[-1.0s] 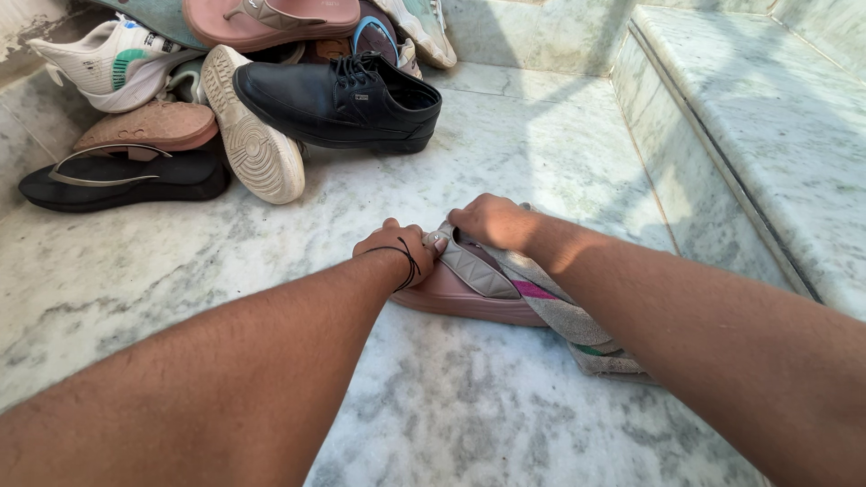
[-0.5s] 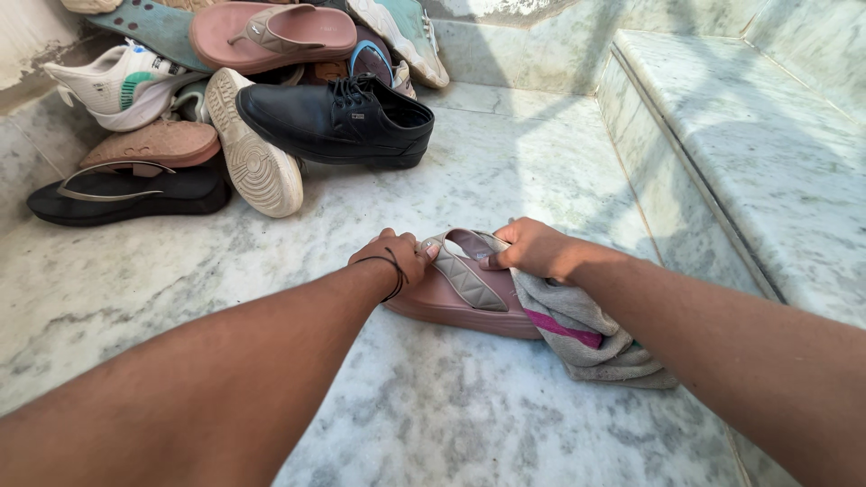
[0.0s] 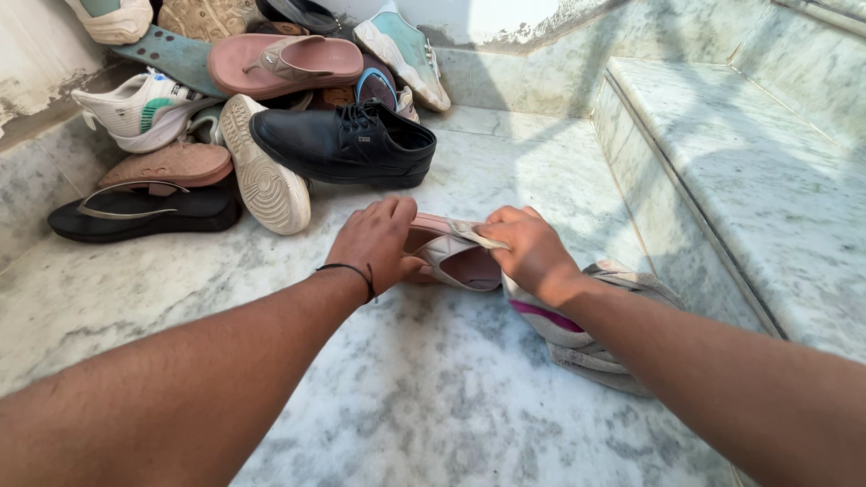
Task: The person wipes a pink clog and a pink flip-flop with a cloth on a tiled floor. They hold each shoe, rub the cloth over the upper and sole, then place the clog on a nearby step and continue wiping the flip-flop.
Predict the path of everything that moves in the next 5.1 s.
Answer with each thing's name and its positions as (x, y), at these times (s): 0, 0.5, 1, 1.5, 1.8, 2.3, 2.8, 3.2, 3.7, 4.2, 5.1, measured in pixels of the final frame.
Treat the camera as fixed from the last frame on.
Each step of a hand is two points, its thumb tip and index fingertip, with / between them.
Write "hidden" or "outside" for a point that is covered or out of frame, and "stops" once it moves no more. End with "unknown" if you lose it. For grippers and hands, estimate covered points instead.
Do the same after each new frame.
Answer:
pink flip-flop with grey quilted strap: (453, 252) (464, 259) (446, 270) (458, 257) (448, 274) (449, 262) (449, 258) (441, 276) (458, 257) stops
grey cloth with green and magenta stripes: (585, 331) (564, 326) (586, 280) (595, 298) (589, 285) (574, 311) (561, 323) (572, 284) (562, 328) (561, 332) (562, 335)
left hand: (427, 267)/(415, 213) (445, 275)/(423, 237) (438, 242)/(433, 236) (449, 236)/(425, 239) (450, 256)/(434, 242) (448, 233)/(422, 237) (446, 235)/(417, 236) (435, 228)/(422, 237) (448, 232)/(424, 240) stops
right hand: (493, 253)/(472, 229) (509, 192)/(529, 191) (428, 218)/(437, 206) (499, 207)/(501, 226) (439, 194)/(441, 227) (467, 208)/(469, 235) (481, 208)/(479, 230) (425, 209)/(426, 227) (499, 200)/(505, 224) (506, 205)/(507, 225) (470, 206)/(477, 233)

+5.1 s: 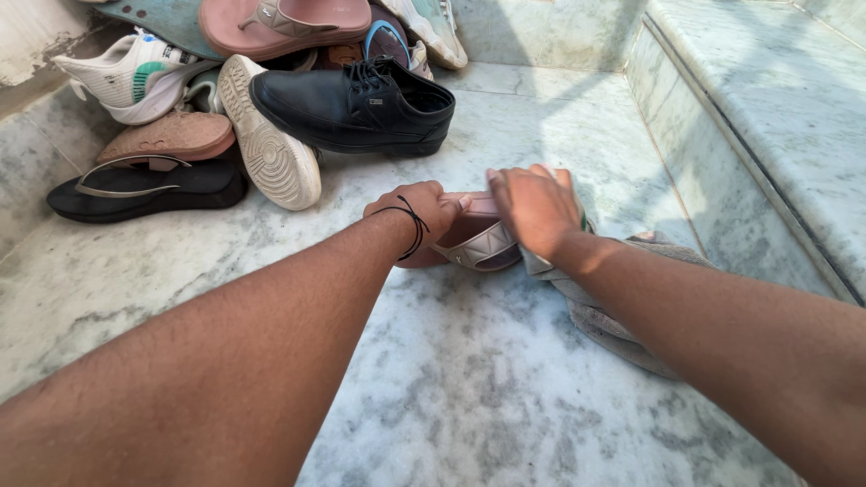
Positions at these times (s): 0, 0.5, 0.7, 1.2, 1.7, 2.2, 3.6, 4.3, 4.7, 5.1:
pink flip-flop with grey quilted strap: (476, 230) (482, 226) (480, 223) (471, 228) (478, 189) (484, 156) (544, 241) (500, 230) (477, 215) (448, 213)
grey cloth with green and magenta stripes: (595, 308) (593, 306) (589, 302) (582, 292) (581, 277) (571, 276) (628, 325) (610, 307) (606, 294) (554, 282)
left hand: (468, 202)/(443, 209) (470, 205)/(439, 213) (466, 228)/(435, 213) (448, 220)/(426, 224) (443, 188)/(435, 205) (457, 154)/(459, 159) (451, 287)/(481, 142) (444, 294)/(423, 210) (444, 280)/(405, 222) (468, 250)/(413, 224)
right hand: (492, 169)/(499, 200) (564, 165)/(554, 192) (570, 164)/(553, 187) (572, 146)/(540, 171) (570, 118)/(535, 134) (547, 115)/(505, 130) (530, 190)/(501, 199) (544, 187)/(528, 200) (550, 162)/(529, 178) (510, 139)/(500, 151)

